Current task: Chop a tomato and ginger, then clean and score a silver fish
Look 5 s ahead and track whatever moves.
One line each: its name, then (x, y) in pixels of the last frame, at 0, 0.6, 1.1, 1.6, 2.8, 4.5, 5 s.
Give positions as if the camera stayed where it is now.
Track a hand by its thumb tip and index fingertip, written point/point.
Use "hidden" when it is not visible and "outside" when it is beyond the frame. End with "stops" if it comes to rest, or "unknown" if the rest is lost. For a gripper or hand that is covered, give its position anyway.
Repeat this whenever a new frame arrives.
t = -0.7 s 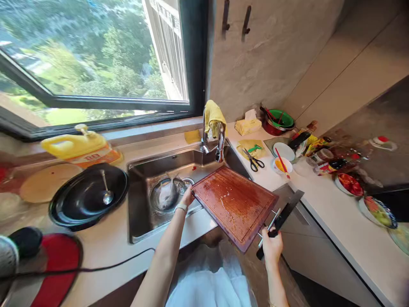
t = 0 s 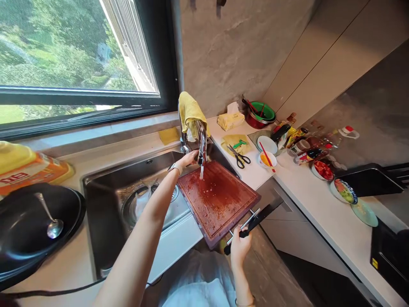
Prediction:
wooden cutting board: (217, 199) (216, 199) (218, 203) (215, 201) (218, 197) (234, 196) (312, 230)
black cleaver: (257, 221) (243, 216) (243, 215) (243, 216) (245, 212) (285, 207) outside
chrome pull-out faucet head: (202, 153) (202, 151) (204, 152) (212, 180) (204, 150) (202, 154) (202, 154)
left hand: (200, 153)/(200, 157) (205, 162)/(206, 154) (210, 165)/(206, 159) (220, 190)/(214, 190) (210, 160)/(207, 158) unknown
right hand: (239, 225)/(240, 230) (234, 216)/(235, 220) (234, 215)/(235, 219) (234, 217)/(235, 220) (234, 216)/(235, 218) (255, 214)/(258, 224) (382, 276)/(392, 291)

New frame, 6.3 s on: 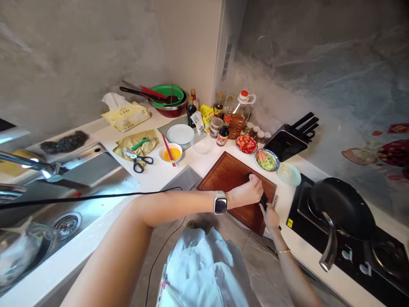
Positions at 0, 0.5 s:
black cleaver: (262, 196) (247, 186)
left hand: (258, 191)/(258, 189) (231, 194)/(231, 192)
right hand: (262, 205)/(266, 206) (249, 198)/(254, 196)

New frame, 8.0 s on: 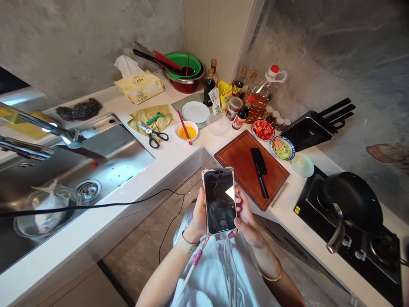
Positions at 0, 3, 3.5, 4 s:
left hand: (204, 187)/(233, 190) outside outside outside

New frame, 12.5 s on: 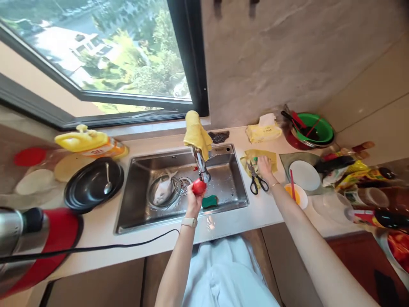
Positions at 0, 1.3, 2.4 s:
red tomato: (199, 187) (115, 285) outside
green vegetable peeler: (254, 160) (132, 251) outside
left hand: (193, 184)/(197, 183) (108, 292)/(110, 273) outside
right hand: (256, 154)/(257, 154) (121, 265)/(130, 249) outside

